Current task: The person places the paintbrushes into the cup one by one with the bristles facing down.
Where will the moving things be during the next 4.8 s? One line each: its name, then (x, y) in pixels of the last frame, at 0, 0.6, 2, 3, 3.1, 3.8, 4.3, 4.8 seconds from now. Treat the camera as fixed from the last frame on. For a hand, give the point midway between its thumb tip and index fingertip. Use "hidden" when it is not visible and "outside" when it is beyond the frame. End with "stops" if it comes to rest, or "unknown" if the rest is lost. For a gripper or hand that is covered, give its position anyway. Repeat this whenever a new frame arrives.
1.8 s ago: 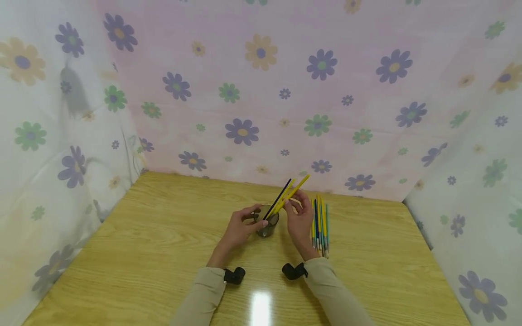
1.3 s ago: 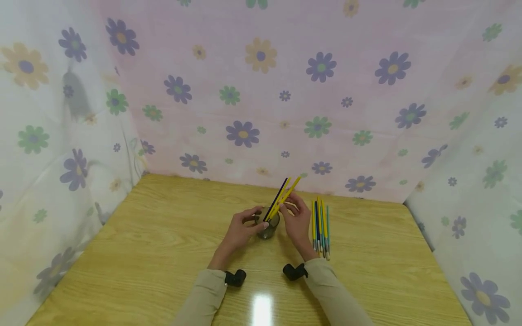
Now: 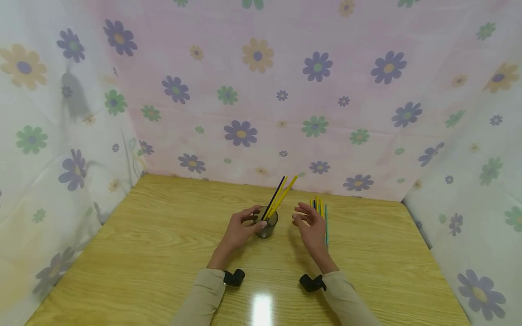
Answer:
thin teal paintbrush: (327, 228) (327, 228) (327, 228) (332, 228) (332, 228) (339, 230) (339, 223) (329, 228)
right hand: (290, 210) (312, 217) (323, 221) (323, 226) (323, 225) (330, 218) (334, 216) (324, 221)

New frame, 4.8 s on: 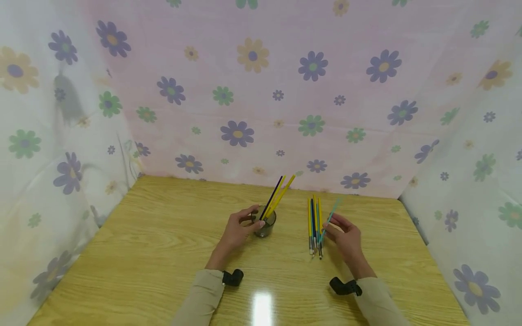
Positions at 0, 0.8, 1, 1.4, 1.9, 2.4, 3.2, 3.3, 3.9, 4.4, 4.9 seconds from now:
thin teal paintbrush: (325, 228) (300, 229) (298, 220) (300, 206) (294, 203) (284, 205) (276, 206) stops
right hand: (322, 219) (298, 217) (296, 211) (297, 201) (289, 198) (280, 201) (270, 203) (270, 204) (273, 208) (294, 214) (318, 217)

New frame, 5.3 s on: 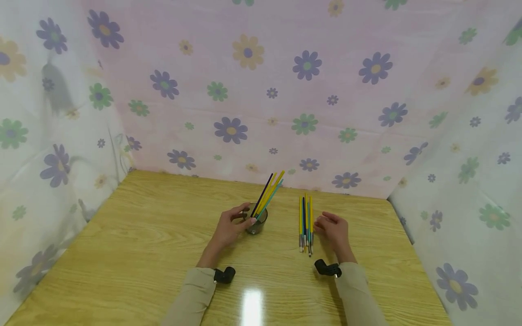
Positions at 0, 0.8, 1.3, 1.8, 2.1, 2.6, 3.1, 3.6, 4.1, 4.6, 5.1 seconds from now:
yellow paintbrush: (312, 222) (313, 222) (314, 223) (316, 224) (316, 225) (319, 222) (320, 219) (325, 213) (322, 207) (310, 191) (291, 190)
right hand: (315, 215) (311, 218) (310, 220) (310, 223) (310, 223) (315, 220) (316, 216) (319, 212) (311, 211) (298, 195) (282, 190)

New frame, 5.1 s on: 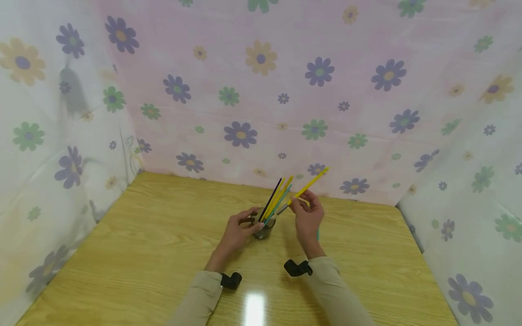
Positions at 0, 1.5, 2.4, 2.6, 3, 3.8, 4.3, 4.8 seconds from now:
yellow paintbrush: (300, 195) (280, 200) stops
right hand: (291, 194) (271, 204) (271, 207) (274, 210) (289, 215) (316, 228) stops

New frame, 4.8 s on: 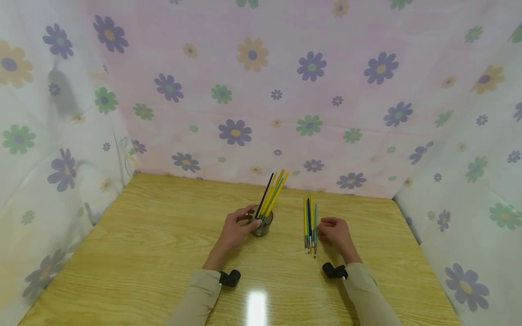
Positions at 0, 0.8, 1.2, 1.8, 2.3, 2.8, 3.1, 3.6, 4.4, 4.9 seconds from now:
long teal paintbrush: (316, 230) (317, 230) (317, 231) (322, 232) (323, 225) (322, 221) (322, 224) (318, 224) (307, 215) (296, 203)
right hand: (314, 224) (312, 225) (311, 227) (314, 224) (318, 220) (319, 218) (318, 220) (312, 221) (301, 212) (291, 202)

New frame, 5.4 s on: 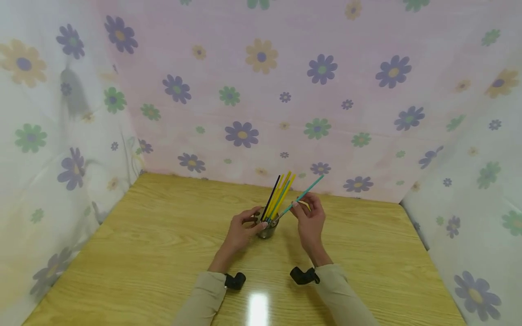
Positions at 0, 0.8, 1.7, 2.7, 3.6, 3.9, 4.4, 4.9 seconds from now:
long teal paintbrush: (297, 200) (285, 203) (281, 207) stops
right hand: (291, 199) (281, 201) (276, 206) (291, 213) (318, 220) (318, 218) (315, 219) (313, 220)

